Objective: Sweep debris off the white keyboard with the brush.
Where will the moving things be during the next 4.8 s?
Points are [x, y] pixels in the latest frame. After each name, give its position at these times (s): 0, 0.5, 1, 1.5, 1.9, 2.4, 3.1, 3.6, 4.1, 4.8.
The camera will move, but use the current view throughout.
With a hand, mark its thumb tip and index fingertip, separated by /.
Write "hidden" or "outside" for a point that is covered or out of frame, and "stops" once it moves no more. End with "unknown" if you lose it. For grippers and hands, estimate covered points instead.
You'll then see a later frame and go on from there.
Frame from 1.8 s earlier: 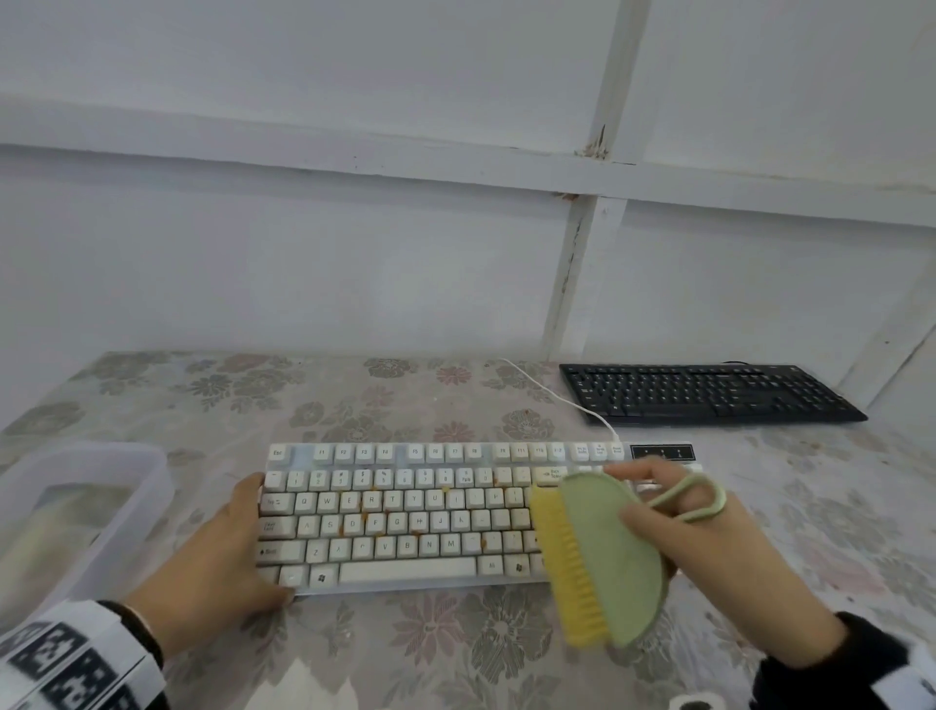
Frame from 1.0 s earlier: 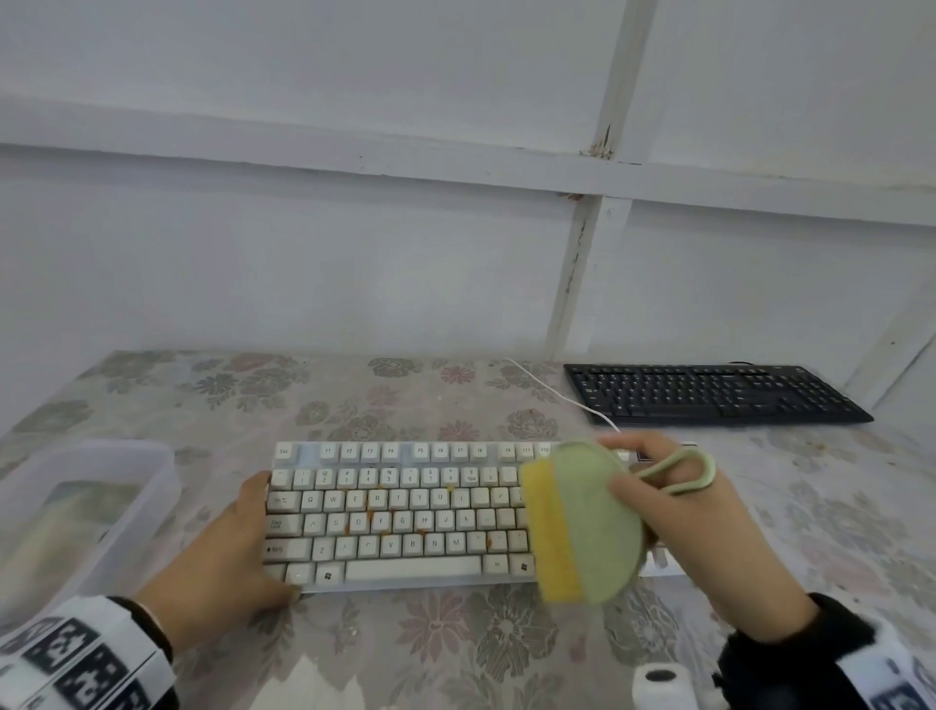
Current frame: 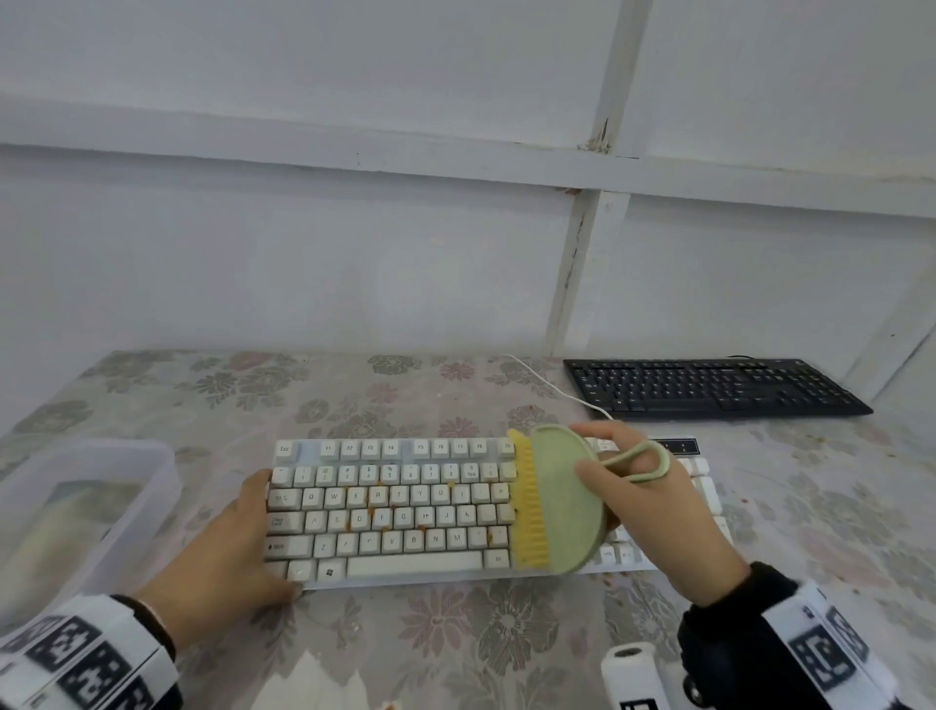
green hand brush with yellow bristles: [560, 499] [567, 470] [553, 563] [536, 513] [564, 491] [546, 580] [510, 573] [509, 510] [527, 475] [508, 473]
right hand: [580, 469]/[559, 443] [593, 439]/[577, 407] [572, 511]/[552, 490] [557, 488]/[541, 466] [593, 456]/[575, 425] [560, 526]/[539, 509] [528, 528]/[508, 510] [531, 481]/[513, 456] [550, 450]/[537, 418] [536, 444]/[523, 416]

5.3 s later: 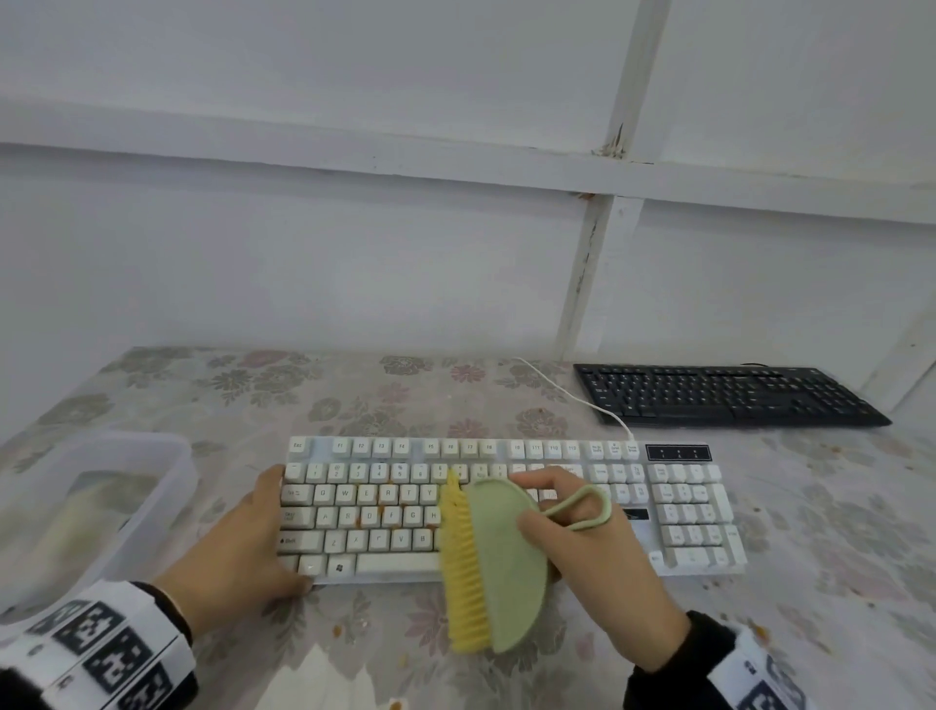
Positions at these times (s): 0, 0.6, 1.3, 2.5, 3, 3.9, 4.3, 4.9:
green hand brush with yellow bristles: [496, 564] [490, 572] [489, 565] [467, 497] [491, 479] [442, 501] [464, 476] [473, 494]
right hand: [516, 515]/[502, 492] [512, 525]/[492, 506] [509, 524]/[488, 505] [491, 470]/[475, 446] [516, 446]/[502, 418] [461, 475]/[448, 455] [486, 444]/[471, 415] [493, 458]/[478, 433]

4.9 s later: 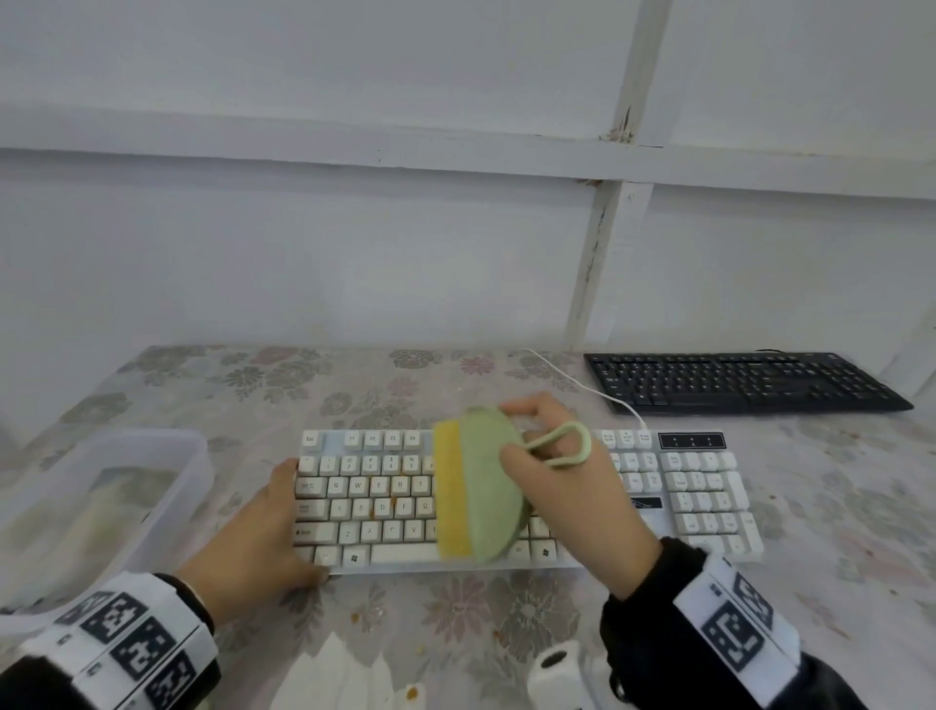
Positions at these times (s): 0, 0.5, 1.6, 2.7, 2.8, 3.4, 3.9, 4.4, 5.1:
green hand brush with yellow bristles: [484, 485] [461, 557] [436, 478] [437, 534] [435, 473] [430, 516] [406, 539] [408, 493] [391, 486]
right hand: [504, 448]/[488, 423] [481, 509]/[464, 491] [457, 445]/[445, 421] [454, 477]/[441, 458] [456, 436]/[444, 408] [448, 459]/[435, 441] [424, 499]/[414, 481] [425, 467]/[414, 450] [406, 457]/[394, 437]

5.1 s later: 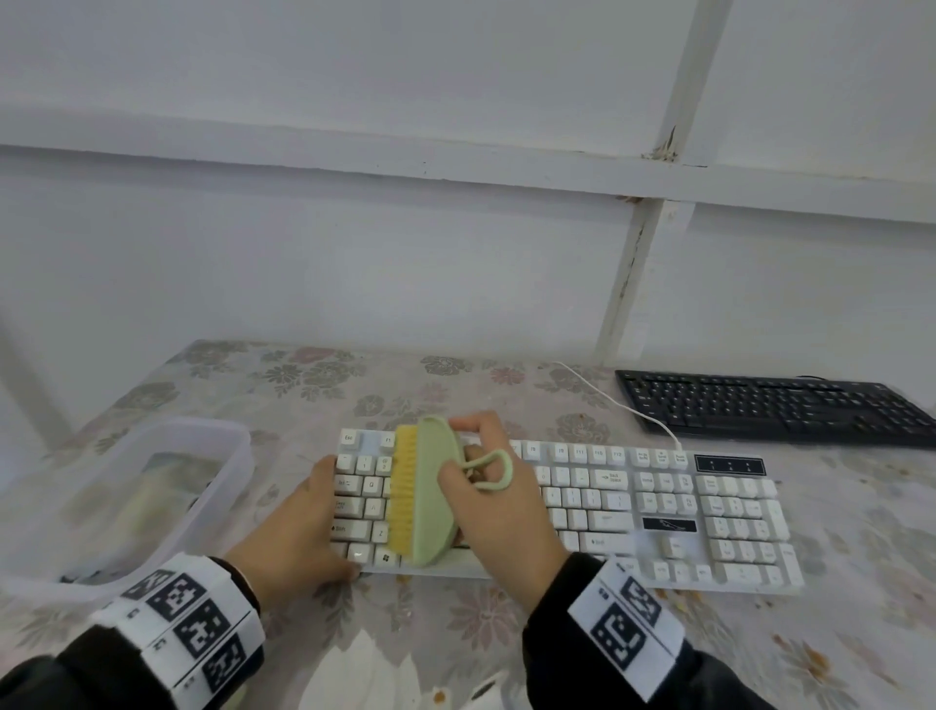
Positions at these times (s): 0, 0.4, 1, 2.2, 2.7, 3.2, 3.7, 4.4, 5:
green hand brush with yellow bristles: [429, 489] [437, 510] [434, 510] [413, 472] [409, 492] [418, 560] [417, 435] [409, 438] [380, 440]
right hand: [444, 461]/[435, 441] [457, 464]/[448, 448] [455, 471]/[444, 453] [434, 445]/[424, 423] [431, 455]/[420, 433] [424, 501]/[411, 482] [428, 407]/[418, 386] [412, 414]/[431, 439] [387, 428]/[399, 441]

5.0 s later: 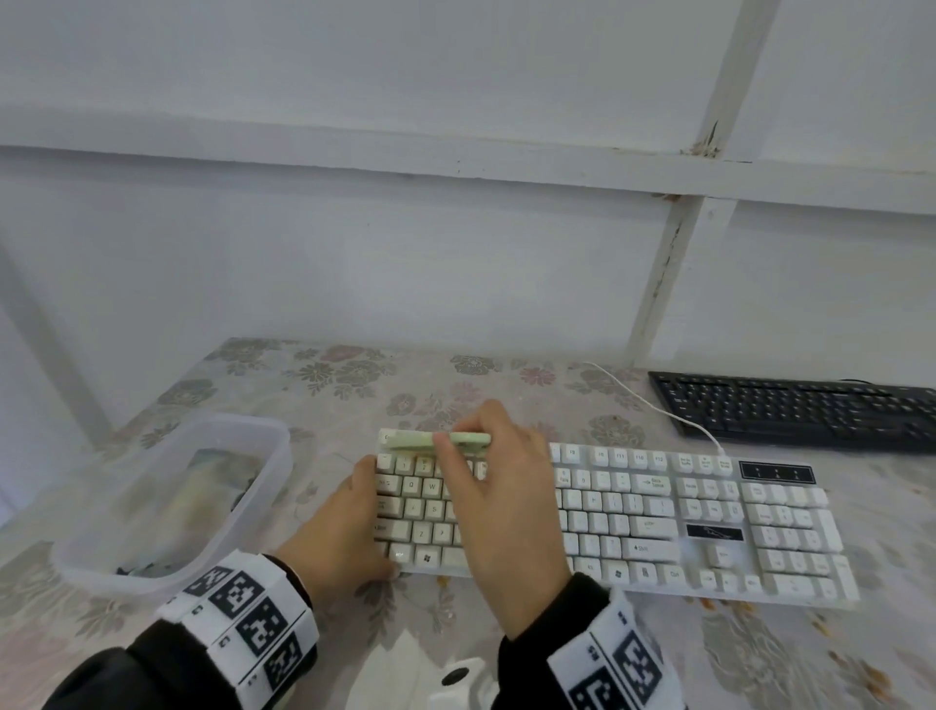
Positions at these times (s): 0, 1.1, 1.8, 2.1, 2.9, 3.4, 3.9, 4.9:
green hand brush with yellow bristles: [430, 442] [536, 434] [614, 454] [628, 458] [729, 461] [756, 454] [826, 472] [435, 467]
right hand: [436, 430]/[449, 443] [539, 419]/[549, 428] [620, 439]/[632, 448] [647, 438]/[663, 452] [757, 434]/[775, 443] [798, 427]/[818, 435] [869, 449]/[896, 456] [442, 462]/[455, 462]

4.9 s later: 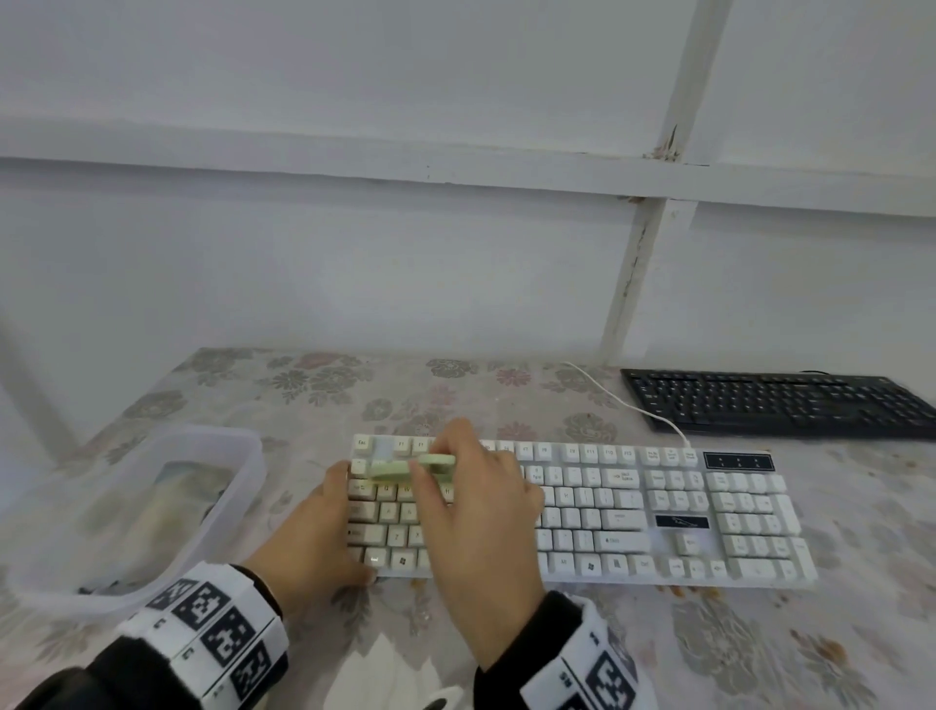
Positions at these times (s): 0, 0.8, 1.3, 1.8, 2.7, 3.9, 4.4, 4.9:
green hand brush with yellow bristles: [404, 468] [455, 471] [523, 466] [563, 473] [689, 477] [780, 483] [861, 484] [420, 482]
right hand: [411, 464]/[423, 463] [465, 449]/[482, 459] [534, 446]/[548, 456] [588, 457]/[599, 463] [716, 454]/[732, 461] [826, 460]/[846, 458] [892, 438]/[906, 471] [419, 459]/[439, 477]

